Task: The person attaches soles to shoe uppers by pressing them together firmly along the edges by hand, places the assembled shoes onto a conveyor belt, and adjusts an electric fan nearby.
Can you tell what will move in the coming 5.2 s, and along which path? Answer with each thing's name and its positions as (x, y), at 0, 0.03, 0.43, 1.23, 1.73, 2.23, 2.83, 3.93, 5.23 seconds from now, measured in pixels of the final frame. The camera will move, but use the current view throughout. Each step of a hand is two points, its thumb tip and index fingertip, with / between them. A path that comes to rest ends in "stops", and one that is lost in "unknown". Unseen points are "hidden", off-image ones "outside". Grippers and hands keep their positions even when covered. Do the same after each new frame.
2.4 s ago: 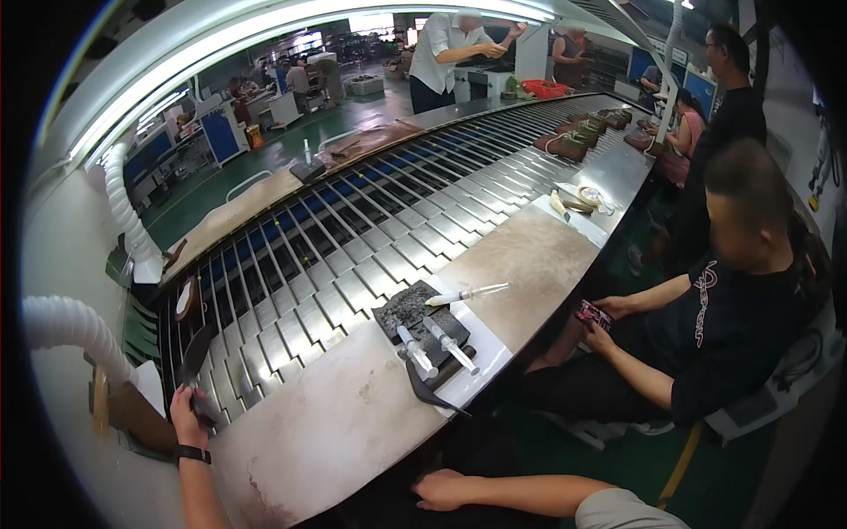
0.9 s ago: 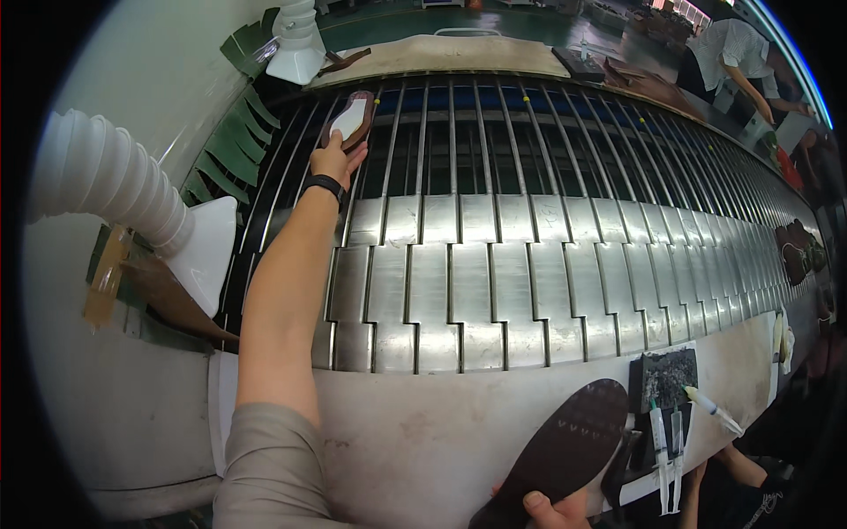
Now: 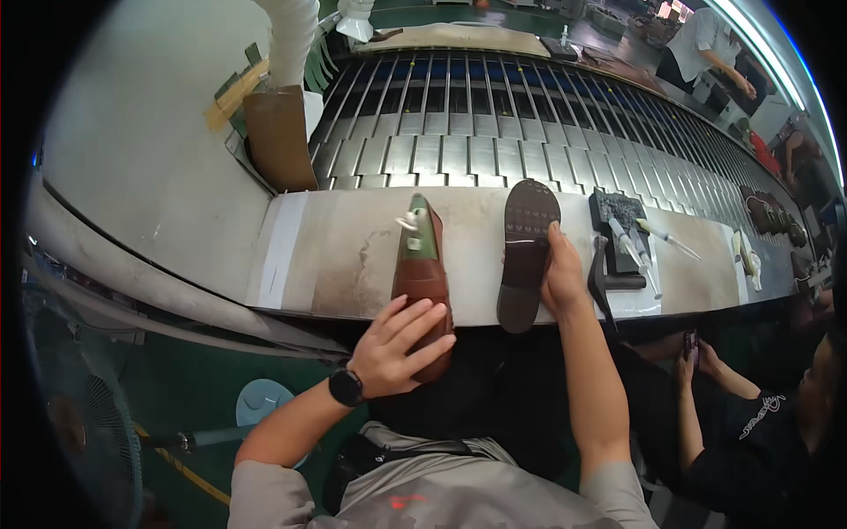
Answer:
brown leather shoe upper on green last: (422, 282) (427, 286) (423, 291) (447, 283) (481, 259) (433, 213) (420, 169) (432, 167) (502, 200)
dark brown shoe sole: (525, 254) (524, 254) (528, 258) (520, 256) (511, 251) (532, 271) (466, 265) (466, 245) (532, 249)
left hand: (426, 356)/(441, 333) (436, 361)/(454, 339) (438, 371)/(464, 345) (437, 366)/(450, 343) (428, 338)/(444, 304) (418, 162)/(422, 132) (379, 159)/(471, 152) (459, 285)/(492, 173) (536, 289)/(529, 158)
right hand: (555, 222)/(522, 224) (554, 221)/(520, 223) (567, 225)/(535, 218) (533, 242)/(515, 239) (511, 246)/(502, 233) (549, 247)/(531, 239) (465, 298)/(445, 288) (465, 304)/(449, 278) (532, 285)/(494, 237)

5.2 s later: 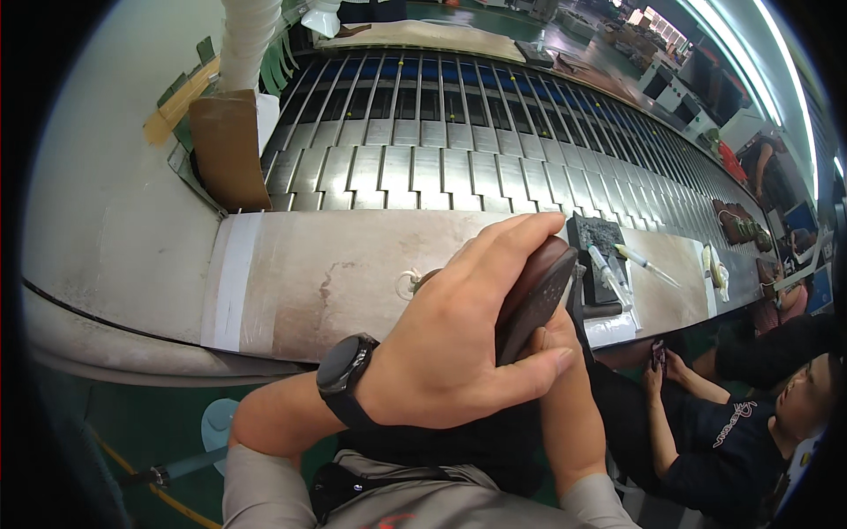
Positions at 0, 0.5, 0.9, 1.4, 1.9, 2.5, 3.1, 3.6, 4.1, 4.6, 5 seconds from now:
brown leather shoe upper on green last: (529, 274) (520, 269) (398, 318) (386, 323) (400, 285) (450, 306) (404, 317) (357, 327) (365, 333) (363, 335) (364, 344)
dark brown shoe sole: (540, 307) (540, 294) (399, 367) (360, 379) (356, 320) (459, 247) (404, 329) (400, 326) (400, 328) (398, 328) (396, 338)
left hand: (553, 361)/(555, 215) (536, 302)/(533, 218) (339, 354)/(400, 279) (343, 371)/(340, 315) (343, 234)/(349, 238) (443, 334)/(440, 288) (386, 352)/(406, 296) (387, 377)/(378, 283) (388, 378)/(378, 287) (386, 375)/(372, 286) (386, 383)/(371, 292)
right hand: (535, 340)/(486, 277) (531, 351)/(486, 304) (452, 369)/(443, 367) (398, 377)/(408, 377) (403, 371)/(423, 363) (470, 255)/(434, 262) (412, 353)/(405, 279) (413, 353)/(391, 287) (410, 354)/(393, 286) (410, 352)/(389, 288) (408, 361)/(390, 295)

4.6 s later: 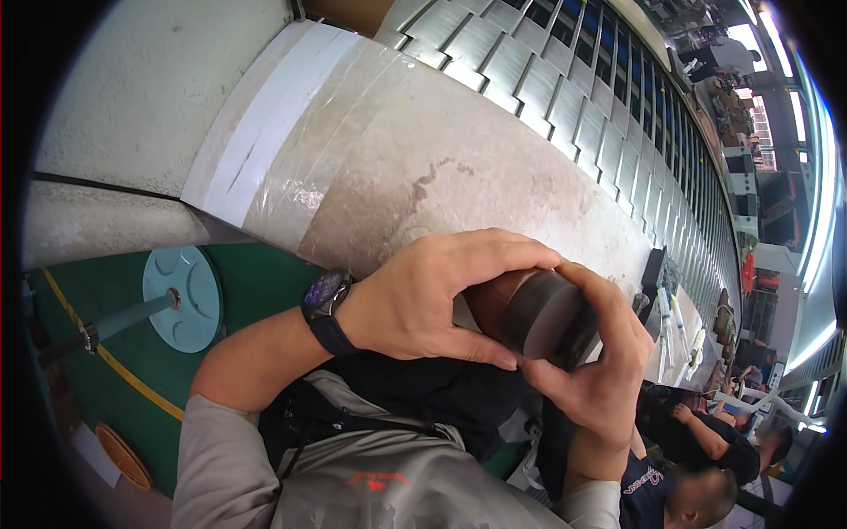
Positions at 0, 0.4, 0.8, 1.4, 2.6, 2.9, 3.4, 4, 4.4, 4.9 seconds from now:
brown leather shoe upper on green last: (492, 299) (490, 312) (509, 324) (517, 340) (575, 315) (573, 313) (576, 307) (574, 305) (586, 309) (583, 309)
dark brown shoe sole: (553, 320) (546, 331) (504, 363) (495, 388) (553, 357) (555, 355) (562, 354) (564, 343) (581, 340) (581, 340)
left hand: (501, 361)/(555, 257) (496, 369)/(554, 266) (502, 445)/(521, 284) (481, 420)/(490, 332) (531, 375)/(549, 319) (537, 380)/(559, 317) (543, 374)/(559, 325) (541, 369)/(556, 320) (547, 362)/(559, 315) (537, 368)/(552, 315)
right hand: (533, 340)/(568, 268) (530, 351)/(565, 277) (509, 375)/(544, 316) (520, 390)/(552, 348) (543, 372)/(587, 352) (542, 372)/(586, 350) (552, 369)/(588, 334) (557, 365)/(590, 301) (597, 350)/(636, 292) (594, 343)/(627, 289)

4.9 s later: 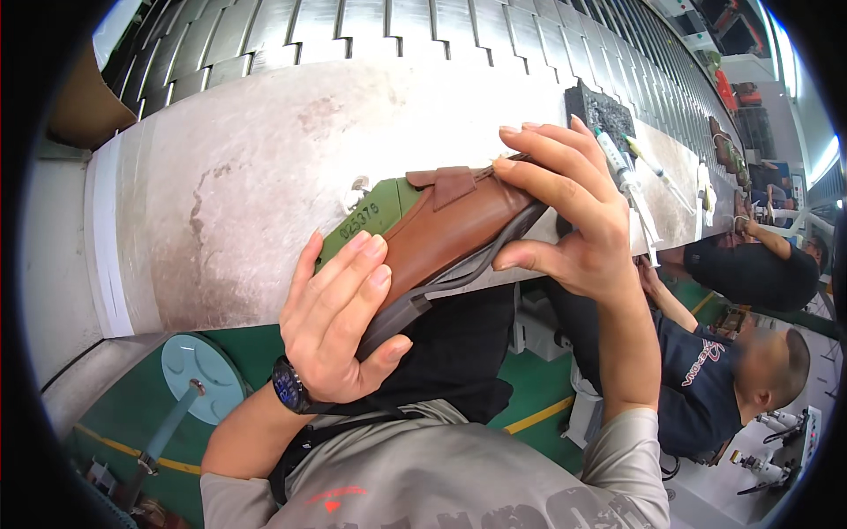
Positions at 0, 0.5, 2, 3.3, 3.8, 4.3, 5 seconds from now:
brown leather shoe upper on green last: (437, 231) (433, 234) (429, 235) (439, 226) (445, 221) (424, 217) (421, 250)
dark brown shoe sole: (457, 275) (451, 279) (446, 278) (472, 260) (481, 260) (451, 257) (471, 247)
left hand: (411, 337)/(385, 264) (412, 339)/(387, 267) (416, 342)/(394, 272) (404, 349)/(378, 274) (403, 357)/(379, 278) (381, 325)/(357, 240) (432, 63)/(411, 120)
right hand: (493, 265)/(500, 166) (485, 274)/(502, 166) (472, 283)/(470, 184) (512, 244)/(520, 148) (546, 239)/(525, 150) (476, 224)/(502, 144) (517, 173)/(496, 157)

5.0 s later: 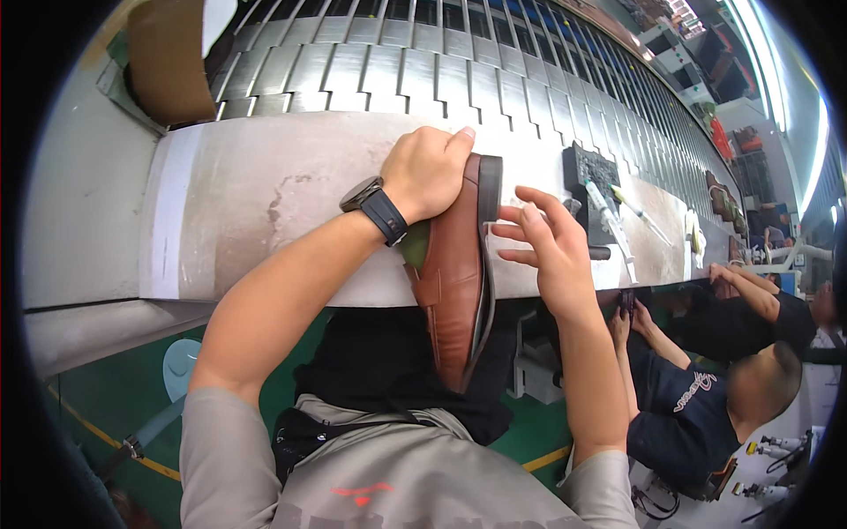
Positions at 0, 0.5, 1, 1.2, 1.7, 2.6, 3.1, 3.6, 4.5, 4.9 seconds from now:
brown leather shoe upper on green last: (450, 264) (458, 270) (460, 270) (467, 271) (466, 270) (460, 259) (455, 250) (459, 282) (451, 288) (455, 289)
dark brown shoe sole: (488, 264) (497, 268) (499, 268) (504, 270) (504, 276) (494, 261) (487, 243) (495, 284) (490, 293) (493, 297)
left hand: (471, 126)/(449, 167) (469, 138)/(446, 175) (466, 138)/(443, 171) (466, 140)/(447, 170) (460, 150)/(450, 177) (471, 148)/(459, 182) (478, 189)/(466, 208) (489, 166)/(466, 198) (473, 162)/(453, 191) (472, 160)/(450, 188)
right hand: (524, 207)/(510, 199) (478, 192)/(479, 185) (477, 184)/(482, 179) (495, 116)/(477, 153) (454, 123)/(480, 168) (528, 96)/(458, 115) (485, 114)/(452, 141) (502, 116)/(473, 139) (520, 207)/(500, 194) (449, 385)/(508, 299)

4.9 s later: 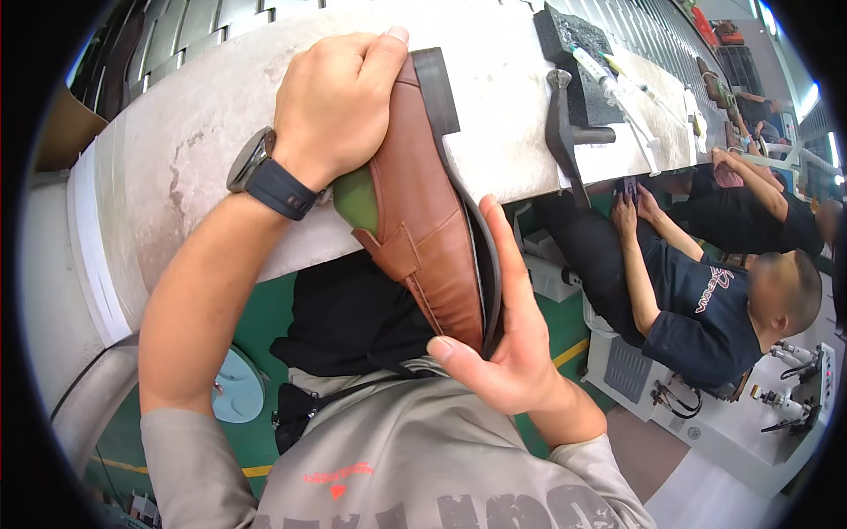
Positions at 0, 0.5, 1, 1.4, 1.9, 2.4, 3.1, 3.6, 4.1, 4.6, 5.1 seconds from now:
dark brown shoe sole: (472, 212) (467, 200) (468, 196) (468, 196) (468, 196) (472, 195) (466, 205) (461, 210) (459, 210) (459, 214) (456, 220)
left hand: (402, 35)/(384, 82) (405, 39)/(390, 83) (406, 39)/(387, 87) (405, 40)/(378, 84) (409, 36)/(385, 89) (410, 40)/(389, 86) (417, 39)/(398, 83) (415, 47)/(420, 75) (412, 49)/(423, 75) (430, 54)/(431, 78) (449, 61)/(428, 72)
right hand: (439, 340)/(494, 210) (441, 329)/(492, 202) (442, 331)/(495, 204) (441, 340)/(501, 221) (443, 343)/(497, 226) (451, 333)/(502, 221) (459, 294)/(466, 195) (455, 295)/(444, 198) (454, 282)/(425, 189) (470, 207)/(446, 223) (451, 199)/(460, 222)

